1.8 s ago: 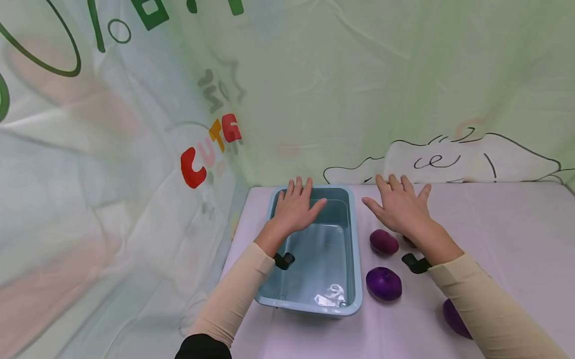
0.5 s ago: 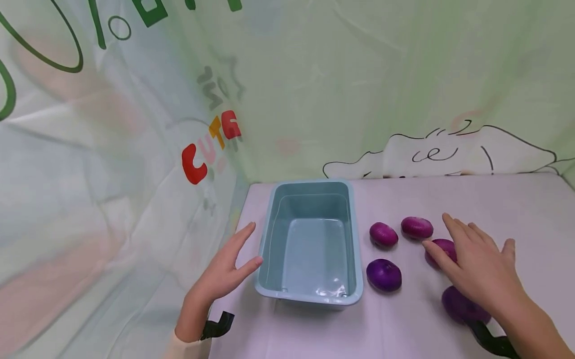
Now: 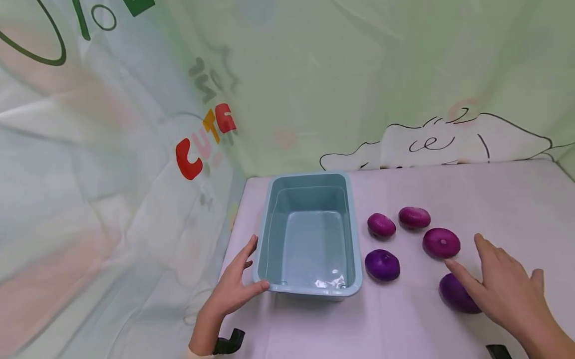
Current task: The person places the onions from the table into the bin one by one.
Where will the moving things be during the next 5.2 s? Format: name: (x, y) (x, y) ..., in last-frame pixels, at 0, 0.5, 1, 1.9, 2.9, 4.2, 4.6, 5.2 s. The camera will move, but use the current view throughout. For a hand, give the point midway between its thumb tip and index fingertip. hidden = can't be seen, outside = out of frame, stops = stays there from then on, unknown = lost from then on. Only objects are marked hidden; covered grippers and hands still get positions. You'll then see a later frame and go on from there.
dark purple onion: (461, 292) (461, 288) (459, 291) (453, 275) (374, 207) (274, 237) (274, 252) (275, 254)
right hand: (477, 247) (477, 276) (470, 290) (464, 277) (383, 208) (287, 241) (287, 255) (285, 255)

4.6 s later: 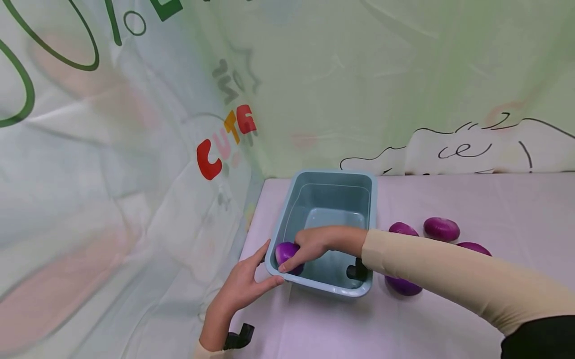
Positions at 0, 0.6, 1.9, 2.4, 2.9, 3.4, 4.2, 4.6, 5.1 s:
dark purple onion: (289, 257) (290, 260) (306, 271) stops
large magenta onion: (473, 253) (473, 253) (473, 253) (473, 253) (473, 253) (471, 257) (474, 256) (473, 256) (453, 230)
right hand: (302, 261) (300, 261) (352, 201) (427, 183) (493, 212) (484, 257) (487, 261) (487, 260) (466, 231)

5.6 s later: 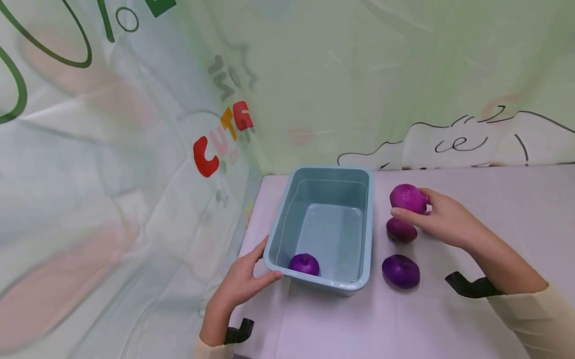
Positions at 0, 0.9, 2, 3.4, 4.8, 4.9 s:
large magenta onion: (408, 200) (331, 186) (283, 228) (321, 266) stops
right hand: (419, 201) (337, 192) (293, 238) (298, 234) (333, 214) (340, 211)

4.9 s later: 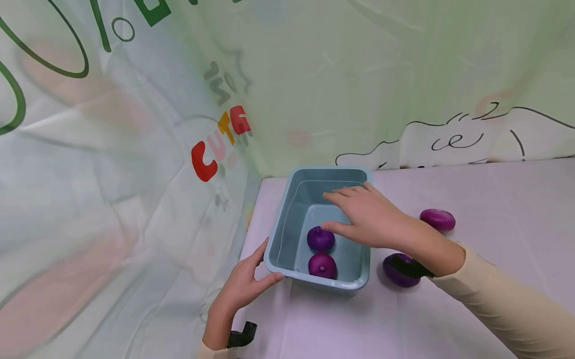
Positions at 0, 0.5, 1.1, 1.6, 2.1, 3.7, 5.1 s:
flat magenta onion: (438, 220) (438, 220) (438, 220) (438, 220) (437, 220) hidden (388, 171)
right hand: (337, 211) (384, 190) (429, 197) (444, 210) (450, 219) unknown

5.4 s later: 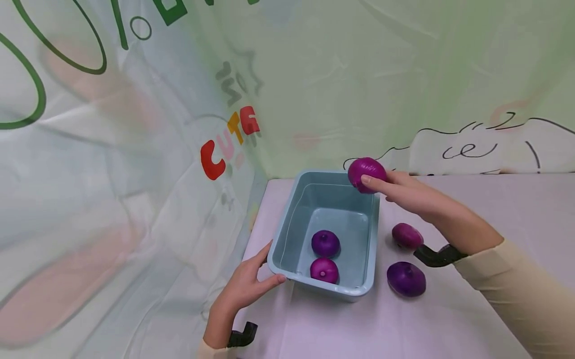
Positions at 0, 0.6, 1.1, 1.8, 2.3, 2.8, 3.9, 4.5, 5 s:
flat magenta onion: (367, 176) (315, 196) (296, 225) (289, 254) (300, 266) (311, 253) stops
right hand: (375, 180) (324, 204) (310, 236) (306, 262) (304, 262) (305, 249) (323, 211) (369, 194) (401, 201)

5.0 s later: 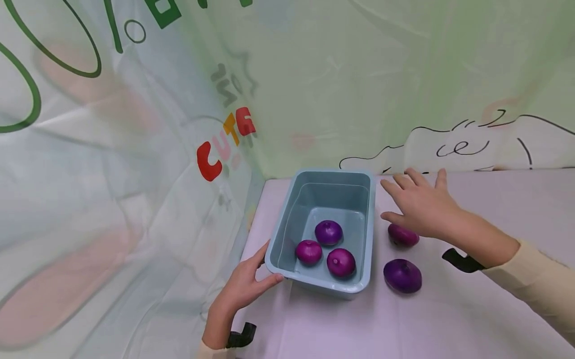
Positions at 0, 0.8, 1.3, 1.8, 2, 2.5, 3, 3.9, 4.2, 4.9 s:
small magenta onion: (403, 234) (403, 234) (400, 234) (400, 232) (400, 230) (402, 224) (412, 200) (373, 158) (346, 157) (294, 197)
right hand: (395, 198) (410, 233) (412, 236) (414, 236) (415, 236) (417, 230) (426, 203) (381, 162) (356, 162) (305, 204)

